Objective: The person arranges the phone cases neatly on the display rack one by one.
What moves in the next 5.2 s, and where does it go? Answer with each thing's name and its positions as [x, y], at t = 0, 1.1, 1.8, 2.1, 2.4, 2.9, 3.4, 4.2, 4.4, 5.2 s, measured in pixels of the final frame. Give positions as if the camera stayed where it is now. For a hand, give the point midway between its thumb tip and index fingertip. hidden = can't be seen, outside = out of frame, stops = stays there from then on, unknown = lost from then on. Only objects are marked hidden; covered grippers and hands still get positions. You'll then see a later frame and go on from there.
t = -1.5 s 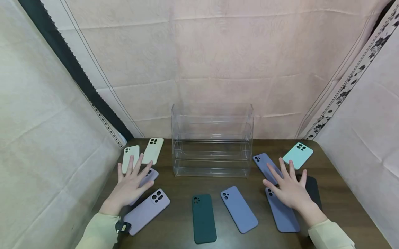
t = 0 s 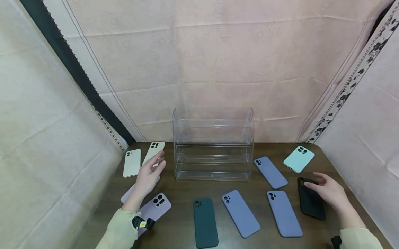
black phone case: [310, 198] [311, 198] [310, 197] [311, 197] [312, 197] [312, 197] [311, 185] [259, 142] [241, 126] [202, 101]
left hand: [162, 156] [174, 141] stops
right hand: [309, 177] [310, 189] [313, 193] unknown

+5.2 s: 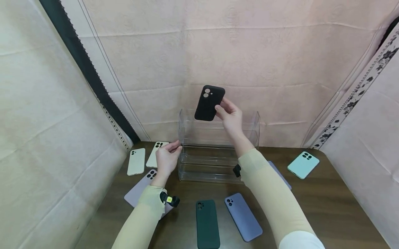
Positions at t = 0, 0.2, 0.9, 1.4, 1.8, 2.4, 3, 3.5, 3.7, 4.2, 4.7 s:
black phone case: [209, 103] [206, 102] [202, 101] [197, 102] [193, 105] stops
right hand: [216, 101] [212, 99] [208, 98] [203, 99] [199, 102] [199, 104] [200, 105] [201, 105] [202, 105] [203, 106] [209, 111]

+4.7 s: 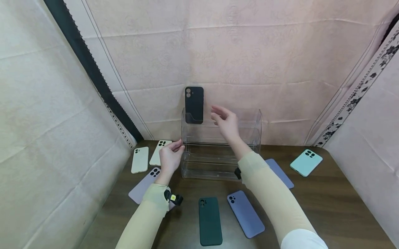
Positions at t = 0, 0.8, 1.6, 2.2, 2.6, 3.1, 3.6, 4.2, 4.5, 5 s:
right hand: [211, 110] [248, 141] [283, 155] [306, 161] [307, 163] [310, 165] [312, 168] [307, 167] [306, 169] [306, 171]

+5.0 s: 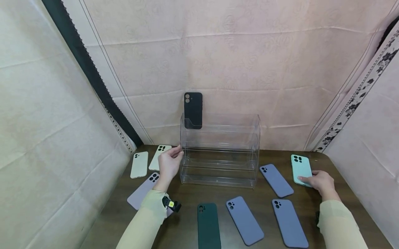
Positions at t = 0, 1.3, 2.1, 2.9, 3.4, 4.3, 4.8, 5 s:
turquoise phone case: [302, 170] [303, 170] [308, 167] [312, 163] [308, 152] [283, 137] [260, 129] [253, 127]
right hand: [306, 176] [308, 175] [315, 174] [313, 171] [308, 160] [284, 144] [264, 133] [256, 130]

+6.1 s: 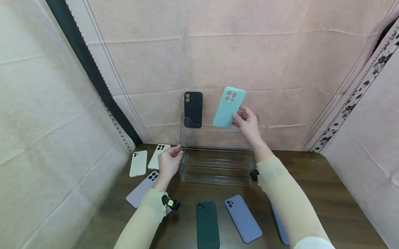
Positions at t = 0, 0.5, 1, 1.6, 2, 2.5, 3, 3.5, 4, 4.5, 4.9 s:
turquoise phone case: [229, 107] [222, 104] [218, 107] stops
right hand: [233, 109] [226, 107] [224, 108] [223, 110] [224, 110] [224, 110] [223, 110] [224, 111] [228, 113] [234, 124] [244, 140]

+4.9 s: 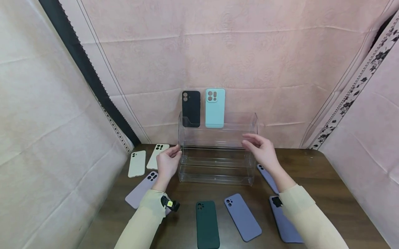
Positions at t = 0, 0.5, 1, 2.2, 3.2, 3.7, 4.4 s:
right hand: [242, 139] [261, 161] [271, 170] [271, 175] stops

